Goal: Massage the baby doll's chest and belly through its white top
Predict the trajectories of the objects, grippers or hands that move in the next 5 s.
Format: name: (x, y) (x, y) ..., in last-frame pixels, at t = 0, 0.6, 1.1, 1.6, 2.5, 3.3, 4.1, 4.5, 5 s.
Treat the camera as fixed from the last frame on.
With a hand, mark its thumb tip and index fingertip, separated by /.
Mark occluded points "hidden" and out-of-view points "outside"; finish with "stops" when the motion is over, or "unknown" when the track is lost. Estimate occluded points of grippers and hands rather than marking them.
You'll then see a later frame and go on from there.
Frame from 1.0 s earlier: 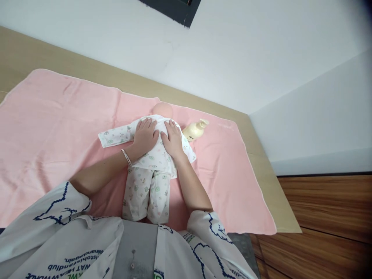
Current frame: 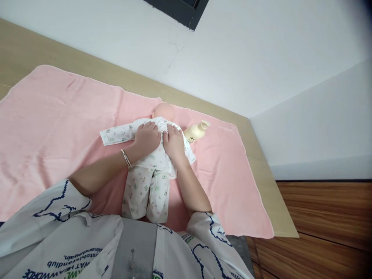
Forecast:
right hand: (165, 132)/(165, 126) (166, 129)/(167, 125) (164, 133)/(165, 136) (164, 134)/(165, 138) (164, 131)/(166, 128) (161, 134)/(164, 131) (162, 136)/(163, 131) (165, 130)/(162, 129) (164, 131)/(162, 127)

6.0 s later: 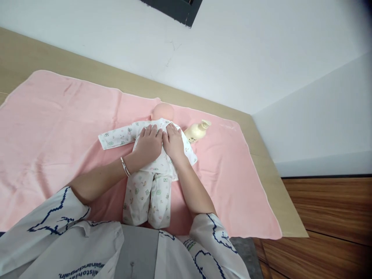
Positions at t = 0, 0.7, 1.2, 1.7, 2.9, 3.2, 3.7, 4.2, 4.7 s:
left hand: (161, 138)/(161, 129) (158, 132)/(157, 123) (157, 131)/(159, 126) (157, 130)/(158, 122) (156, 132)/(158, 125) (156, 133)/(159, 125) (162, 137)/(163, 124) (172, 108)/(179, 112) (188, 106)/(196, 114)
right hand: (164, 132)/(163, 126) (162, 136)/(161, 128) (160, 141)/(163, 132) (162, 136)/(163, 125) (162, 136)/(160, 125) (163, 138)/(160, 127) (163, 137)/(161, 126) (199, 129)/(214, 110) (199, 129)/(200, 118)

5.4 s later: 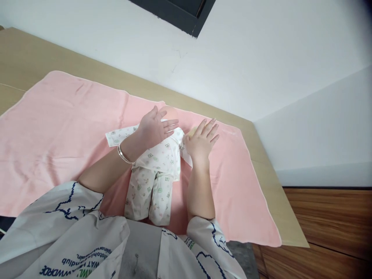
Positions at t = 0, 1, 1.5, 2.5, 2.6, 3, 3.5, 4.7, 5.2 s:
left hand: (158, 104)/(167, 111) (189, 140)/(208, 126) (177, 132)/(205, 120) (178, 130)/(200, 117) (169, 119)/(194, 108) (192, 152)/(201, 130) (174, 132)/(190, 125) (160, 122)/(165, 123) (161, 127)/(166, 125)
right hand: (189, 135)/(206, 121) (186, 156)/(205, 128) (140, 171)/(167, 138) (139, 180)/(173, 144) (140, 183)/(171, 143) (186, 163)/(196, 125) (171, 166)/(185, 132) (160, 141)/(159, 128) (159, 141)/(157, 129)

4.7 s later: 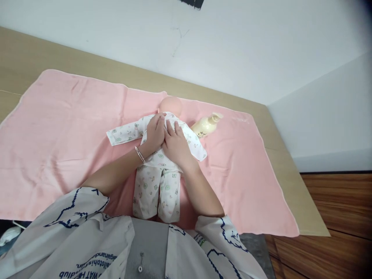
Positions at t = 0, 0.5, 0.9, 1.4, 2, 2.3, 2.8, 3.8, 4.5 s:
left hand: (161, 116)/(168, 117) (163, 122)/(168, 118) (164, 123)/(169, 120) (163, 127)/(168, 122) (163, 130)/(168, 121) (163, 130)/(166, 121) (162, 127)/(164, 118) (165, 131)/(167, 126) (164, 128)/(165, 118)
right hand: (164, 137)/(161, 123) (162, 137)/(159, 124) (167, 132)/(169, 121) (169, 125)/(169, 118) (171, 127)/(172, 118) (170, 130)/(171, 122) (170, 132)/(171, 126) (172, 127)/(173, 118) (169, 130)/(174, 120)

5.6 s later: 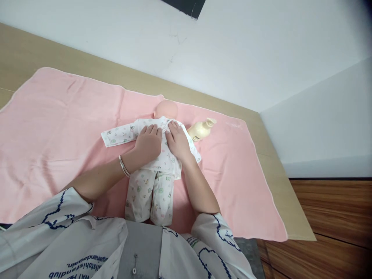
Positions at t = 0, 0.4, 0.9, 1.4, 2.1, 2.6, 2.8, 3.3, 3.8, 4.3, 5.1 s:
left hand: (159, 138)/(161, 128) (159, 131)/(161, 123) (162, 136)/(163, 127) (158, 129)/(160, 121) (158, 130)/(160, 122) (158, 129)/(160, 121) (158, 128)/(161, 121) (157, 128)/(159, 122) (158, 130)/(159, 126) (159, 134)/(160, 135) (159, 131)/(158, 126)
right hand: (167, 132)/(167, 123) (164, 140)/(164, 131) (167, 133)/(168, 123) (162, 135)/(163, 124) (163, 133)/(165, 122) (162, 132)/(164, 121) (163, 132)/(166, 121) (160, 139)/(163, 130) (164, 136)/(164, 128) (167, 134)/(163, 133) (164, 134)/(165, 122)

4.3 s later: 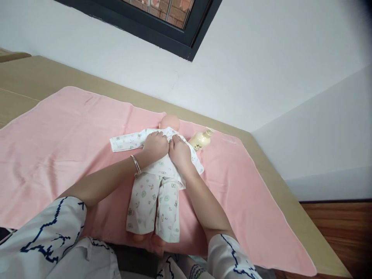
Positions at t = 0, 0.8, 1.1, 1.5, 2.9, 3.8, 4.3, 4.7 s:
left hand: (165, 141)/(164, 143) (164, 138)/(163, 135) (165, 141)/(164, 139) (163, 138)/(162, 131) (162, 136)/(162, 135) (162, 136)/(166, 132) stops
right hand: (171, 140)/(168, 140) (168, 141)/(170, 132) (171, 140)/(169, 134) (169, 142)/(167, 138) (168, 142)/(166, 135) (168, 140)/(168, 131) (169, 141)/(168, 131) (172, 139)/(171, 129)

